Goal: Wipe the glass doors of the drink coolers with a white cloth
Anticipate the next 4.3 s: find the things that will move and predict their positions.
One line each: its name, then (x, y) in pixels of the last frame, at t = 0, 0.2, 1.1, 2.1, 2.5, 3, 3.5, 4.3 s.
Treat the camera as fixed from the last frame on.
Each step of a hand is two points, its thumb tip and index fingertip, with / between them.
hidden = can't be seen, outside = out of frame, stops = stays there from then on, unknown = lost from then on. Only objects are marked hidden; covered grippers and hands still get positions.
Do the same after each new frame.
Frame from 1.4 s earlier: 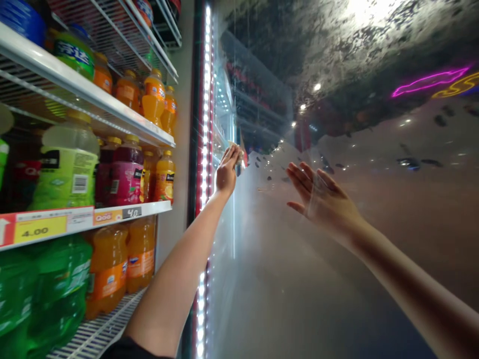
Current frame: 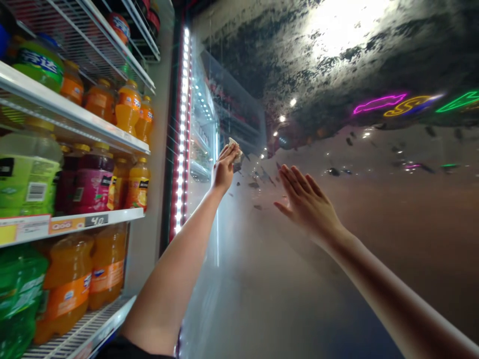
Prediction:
white cloth: (234, 151) (243, 152) (260, 149) (277, 149) (276, 146) (288, 146) (302, 147) (331, 142)
left hand: (232, 159)/(241, 148) (238, 163)/(248, 152) (254, 160)/(267, 147) (270, 162)/(289, 146) (269, 158)/(290, 144) (279, 157)/(304, 147) (287, 157)/(319, 146) (313, 153)/(347, 137)
right hand: (277, 200)/(283, 168) (288, 196)/(295, 164) (289, 198)/(292, 168) (304, 199)/(302, 168) (320, 199)/(321, 166) (333, 195)/(346, 158) (345, 198)/(360, 159) (357, 198)/(370, 159)

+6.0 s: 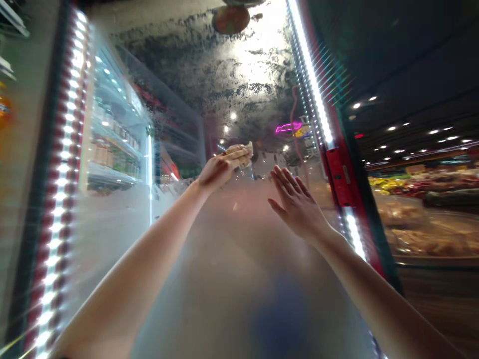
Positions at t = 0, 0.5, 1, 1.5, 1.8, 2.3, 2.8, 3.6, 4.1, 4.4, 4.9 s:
white cloth: (242, 155) (264, 159) (287, 158) (295, 154) (297, 151) (300, 149) (302, 160) (289, 177) (275, 173) (269, 176) (260, 179)
left hand: (232, 163)/(258, 150) (253, 166)/(281, 158) (281, 168)/(308, 156) (288, 164)/(314, 151) (293, 159)/(316, 150) (291, 160)/(321, 153) (304, 169)/(324, 161) (289, 185)/(306, 182) (273, 183)/(293, 176) (264, 185)/(284, 179) (254, 187)/(276, 182)
right hand: (271, 198)/(273, 169) (296, 197)/(301, 168) (312, 199)/(319, 172) (329, 193)/(353, 161) (330, 195)/(344, 164) (332, 196)/(343, 165) (333, 195)/(342, 166) (322, 196)/(334, 164) (286, 205)/(299, 178) (279, 203)/(293, 177) (267, 202)/(280, 176)

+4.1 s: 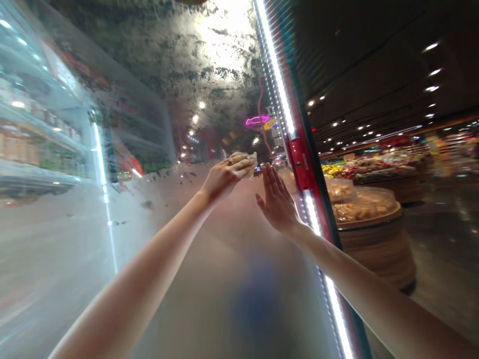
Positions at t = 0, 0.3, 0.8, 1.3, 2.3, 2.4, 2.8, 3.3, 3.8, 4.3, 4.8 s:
white cloth: (245, 164) (240, 167) (231, 170) (203, 175) (171, 178) (164, 181) (161, 185) (138, 191) (120, 193) (105, 184) (74, 196)
left hand: (244, 173)/(262, 165) (236, 175)/(254, 169) (226, 179)/(246, 172) (195, 184)/(216, 178) (165, 190)/(182, 180) (159, 190)/(176, 181) (157, 195)/(173, 184) (131, 203)/(147, 190) (119, 207)/(134, 193) (100, 193)/(118, 180) (80, 207)/(98, 188)
right hand: (257, 193)/(267, 167) (251, 192)/(262, 166) (239, 192)/(250, 166) (215, 196)/(220, 168) (181, 206)/(182, 176) (182, 206)/(182, 176) (171, 211)/(168, 183) (151, 223)/(142, 195) (131, 233)/(114, 208) (126, 244)/(114, 207) (121, 243)/(120, 205)

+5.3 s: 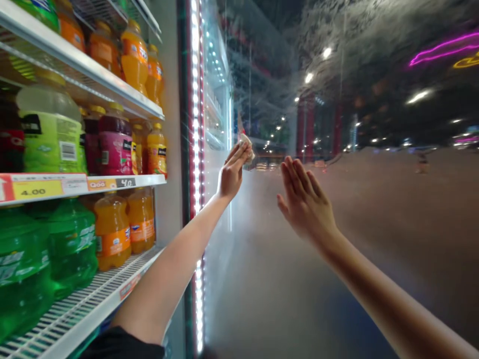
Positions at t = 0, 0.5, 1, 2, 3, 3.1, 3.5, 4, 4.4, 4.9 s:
white cloth: (245, 149) (233, 155) (210, 152) (210, 168) (238, 164) (235, 163) (259, 162) (277, 165) (293, 161) (318, 163)
left hand: (242, 159)/(253, 144) (228, 166)/(236, 150) (212, 157)/(215, 145) (212, 175)/(215, 159) (234, 177)/(243, 162) (233, 175)/(242, 158) (254, 178)/(267, 159) (273, 178)/(285, 160) (286, 178)/(304, 158) (310, 176)/(330, 149)
right hand: (279, 195)/(287, 166) (244, 193)/(243, 164) (239, 193)/(232, 160) (238, 203)/(231, 176) (260, 209)/(258, 178) (263, 209)/(262, 178) (281, 211)/(283, 179) (297, 210)/(300, 176) (310, 209)/(317, 173) (333, 202)/(343, 163)

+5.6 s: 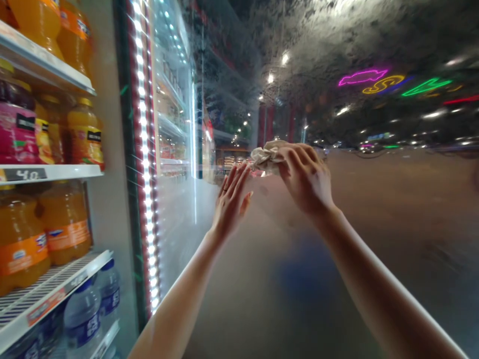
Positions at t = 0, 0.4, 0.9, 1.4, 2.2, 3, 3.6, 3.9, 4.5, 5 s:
white cloth: (268, 157) (286, 163) (309, 155) (329, 155) (362, 171) (391, 168) (436, 167) (429, 167) outside outside
left hand: (247, 192)/(248, 167) (253, 214)/(259, 190) (270, 193)/(279, 165) (289, 192)/(299, 164) (334, 197)/(337, 157) (356, 202)/(370, 158) (365, 207)/(370, 158) (362, 205)/(371, 158) (358, 202)/(373, 157) (380, 236)/(406, 194)
right hand: (277, 162)/(265, 151) (287, 171)/(273, 157) (308, 166)/(297, 148) (334, 166)/(321, 147) (363, 178)/(351, 158) (398, 178)/(384, 160) (444, 176)/(423, 158) (446, 176)/(424, 158) outside/(469, 160) outside/(471, 161)

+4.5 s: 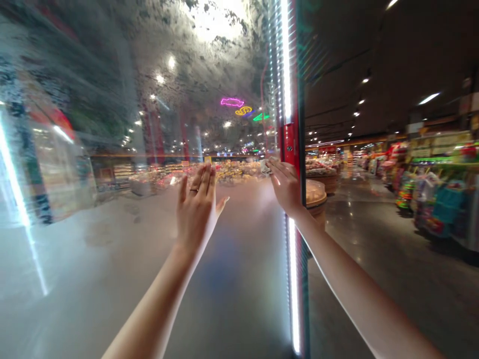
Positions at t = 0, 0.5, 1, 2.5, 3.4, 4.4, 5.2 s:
white cloth: (271, 166) (271, 166) (267, 167) (227, 189) (270, 186) (229, 196) (200, 182)
left hand: (223, 197)/(216, 162) (240, 217)/(241, 185) (220, 223)/(218, 197) (210, 234)/(208, 210) (223, 239)/(223, 215) (200, 249)/(196, 221) (174, 256)/(167, 226)
right hand: (272, 171)/(264, 160) (272, 171)/(265, 161) (271, 172)/(262, 160) (228, 193)/(215, 188) (269, 192)/(264, 179) (234, 204)/(217, 194) (205, 191)/(185, 179)

